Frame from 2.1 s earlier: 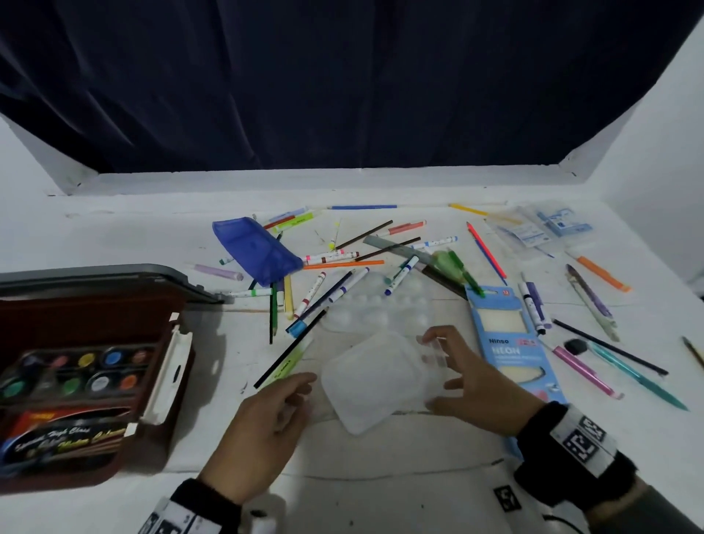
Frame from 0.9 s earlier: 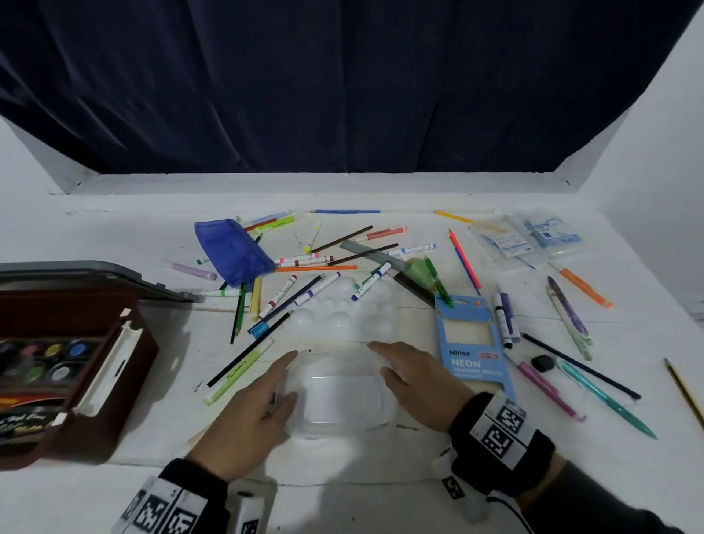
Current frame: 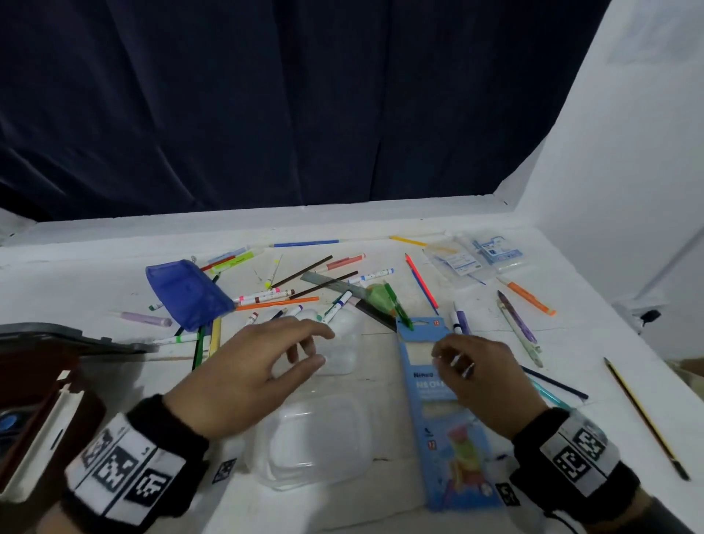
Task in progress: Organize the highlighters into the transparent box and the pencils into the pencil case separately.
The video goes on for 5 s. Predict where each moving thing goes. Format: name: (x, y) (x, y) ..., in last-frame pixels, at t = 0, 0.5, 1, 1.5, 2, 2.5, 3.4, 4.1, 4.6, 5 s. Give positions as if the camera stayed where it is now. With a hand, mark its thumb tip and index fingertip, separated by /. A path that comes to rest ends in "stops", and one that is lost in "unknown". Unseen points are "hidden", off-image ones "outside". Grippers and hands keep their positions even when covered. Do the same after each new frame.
pink highlighter: (507, 377) (513, 340) (520, 303) (508, 286) (486, 278) (371, 338) (329, 397) (323, 403) (320, 422) (315, 424)
purple highlighter: (462, 320) (462, 320) (462, 320) (463, 334) (434, 279) (211, 293) (269, 408) (304, 429) (320, 435) (317, 436)
white marker with black tip: (460, 339) (460, 339) (460, 339) (477, 346) (473, 338) stops
left hand: (326, 359)/(339, 339) (413, 328)/(421, 324) (458, 317)/(472, 312) (461, 324)/(469, 322) (432, 276)/(431, 275) (207, 285)/(229, 273) (265, 420)/(267, 404) (287, 436)/(289, 422) (297, 438)/(306, 428) (255, 409)/(257, 407)
right hand: (437, 363)/(435, 365) (481, 377)/(489, 378) (511, 286)/(521, 286) (497, 270)/(502, 270) (485, 256)/(485, 257) (385, 333)/(370, 333) (340, 394)/(341, 387) (335, 399)/(336, 392) (339, 413)/(329, 414) (318, 395)/(322, 397)

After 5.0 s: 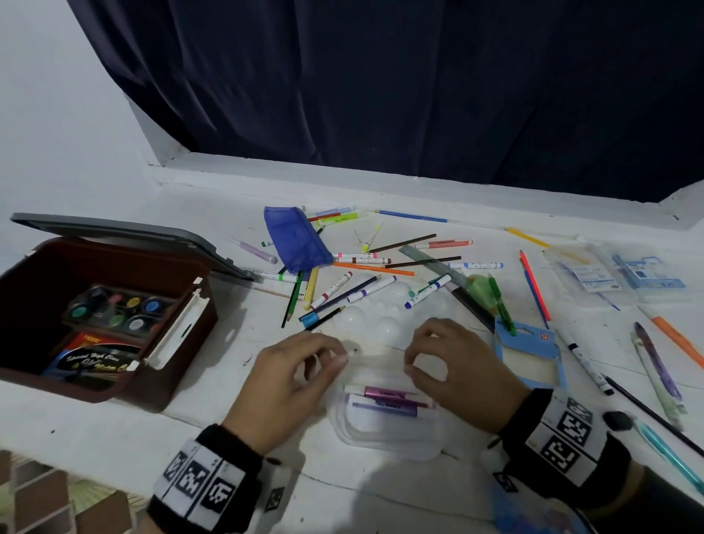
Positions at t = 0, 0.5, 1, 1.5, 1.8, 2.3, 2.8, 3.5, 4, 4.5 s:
peach highlighter: hidden (276, 392) (245, 332) (251, 318) (250, 324) (306, 290) (354, 336) (367, 391) (359, 411) (364, 418)
lime green highlighter: (288, 353) (288, 353) (290, 348) (293, 355) (314, 340) (387, 280) (479, 339) (472, 360) (432, 398) (416, 405)
left hand: (346, 362)/(347, 361) (267, 408)/(268, 386) (251, 350)/(241, 337) (250, 329)/(258, 320) (247, 338)/(255, 327) (306, 291)/(317, 289) (328, 315)/(335, 310) (347, 370)/(347, 361) (352, 404)/(356, 398) (347, 416)/(359, 408)
right hand: (404, 370)/(407, 373) (348, 319)/(341, 321) (311, 336)/(300, 332) (319, 331)/(321, 337) (333, 329)/(327, 326) (411, 307)/(410, 304) (441, 364)/(478, 300) (452, 364)/(475, 335) (433, 393)/(437, 385) (432, 404)/(420, 394)

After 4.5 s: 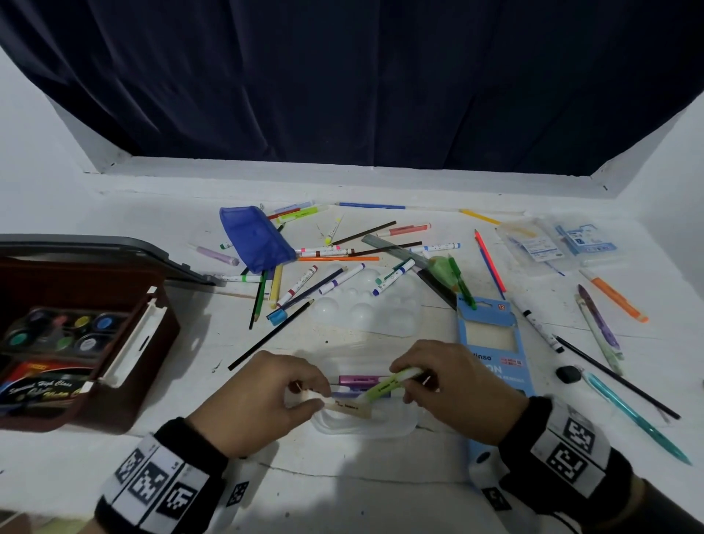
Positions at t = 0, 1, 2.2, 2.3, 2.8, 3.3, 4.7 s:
peach highlighter: (339, 405) (360, 405) stops
lime green highlighter: (387, 385) (360, 393) stops
white marker with blue tip: (394, 277) (394, 277) (394, 277) (394, 277) (394, 277) (394, 277) (384, 291)
left hand: (322, 406)/(333, 397) (339, 398)/(345, 392) (336, 396)/(336, 394) (340, 405)/(337, 391) (345, 406)/(343, 388) (316, 391)/(314, 364) (312, 349)/(325, 342)
right hand: (402, 382)/(390, 375) (376, 387)/(368, 385) (379, 390)/(367, 385) (378, 388)/(365, 385) (378, 387)/(365, 383) (394, 385)/(391, 368) (402, 285)/(383, 279)

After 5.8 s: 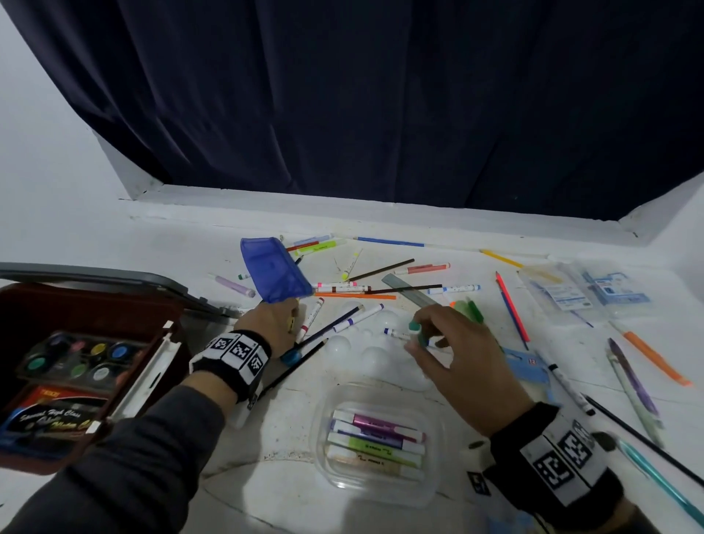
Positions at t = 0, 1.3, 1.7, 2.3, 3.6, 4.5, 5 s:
teal highlighter: (417, 328) (365, 420) (368, 419) hidden (383, 423) stops
yellow highlighter: (293, 319) (292, 393) (303, 383) (398, 442) (386, 435) stops
left hand: (296, 325)/(292, 316) (254, 358)/(268, 360) (295, 346)/(331, 352) (400, 443)/(409, 425) (374, 431)/(382, 408) (373, 446)/(369, 425) (374, 436)/(369, 415)
right hand: (407, 344)/(412, 331) (377, 417)/(369, 408) (387, 416)/(375, 396) (417, 421)/(407, 417) (404, 437)/(400, 415) (403, 444)/(398, 417) (407, 427)/(398, 418)

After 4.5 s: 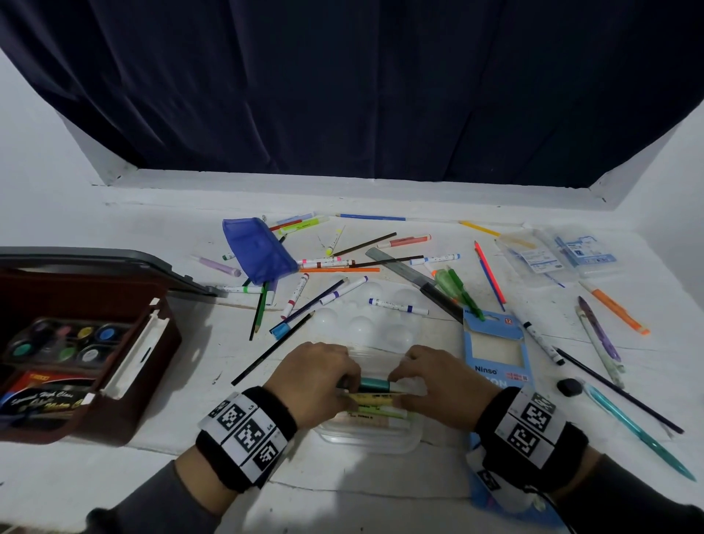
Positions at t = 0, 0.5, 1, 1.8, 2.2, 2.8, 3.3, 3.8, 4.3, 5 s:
teal highlighter: (374, 384) (372, 383) (365, 383) (359, 376) stops
yellow highlighter: (374, 399) (374, 396) (374, 396) (362, 387) stops
coral red highlighter: (408, 241) (408, 241) (408, 241) (408, 241) (408, 241) hidden hidden (402, 306) (395, 345) (371, 343)
lavender highlighter: hidden hidden hidden (270, 290) (275, 281) (281, 271) (282, 276) (290, 299) (298, 305) (257, 334)
left hand: (362, 403)/(357, 385) (361, 394)/(357, 376) (363, 394)/(368, 368) (325, 356)/(314, 353) (287, 289)/(281, 286) (283, 288)/(280, 276) (289, 289)/(277, 285) (275, 312)/(278, 303) (277, 310)/(273, 305) (259, 347)/(264, 342)
right hand: (389, 400)/(385, 377) (392, 384)/(384, 378) (392, 381)/(383, 375) (390, 363)/(382, 357) (390, 268)/(386, 267) (398, 248)/(391, 243) (385, 244)/(381, 237) (394, 295)/(387, 287) (402, 347)/(385, 335) (379, 351)/(360, 328)

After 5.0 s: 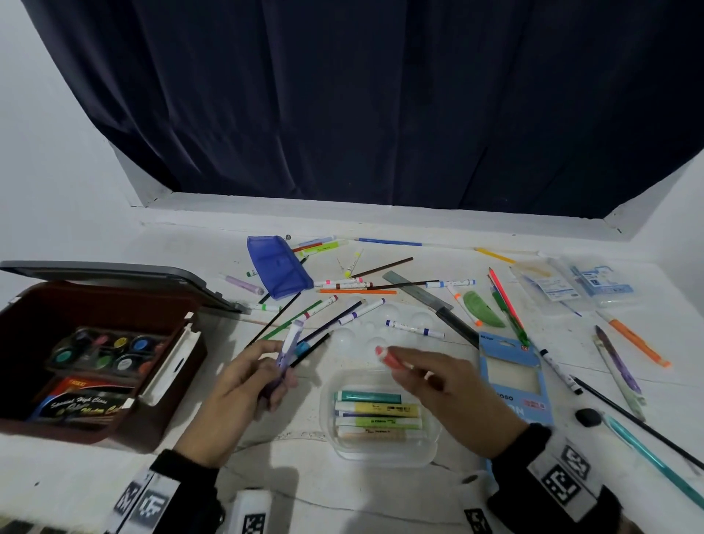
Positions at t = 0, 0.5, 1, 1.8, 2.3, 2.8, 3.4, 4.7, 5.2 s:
coral red highlighter: (392, 361) (360, 418) (375, 419) (400, 420) (400, 420) (394, 415) (381, 415) stops
lavender highlighter: (287, 348) (295, 373) (341, 420) (392, 434) (394, 428) (394, 426) (391, 427) (380, 426) (380, 426)
blue pencil case: (277, 265) (277, 265) (277, 265) (277, 265) (277, 265) (277, 265) (277, 265) (277, 259) (336, 272)
left hand: (285, 361)/(290, 356) (288, 395)/(297, 376) (339, 433)/(354, 413) (390, 439)/(398, 419) (392, 434)/(384, 414) (390, 439)/(377, 424) (375, 429)/(372, 400) (308, 288)/(311, 277) (305, 264)/(325, 246)
right hand: (399, 370)/(381, 347) (377, 416)/(371, 413) (379, 430)/(382, 426) (413, 408)/(405, 397) (410, 412)/(402, 393) (408, 422)/(398, 407) (407, 421)/(395, 393) (393, 327)/(392, 319) (393, 300)/(399, 260)

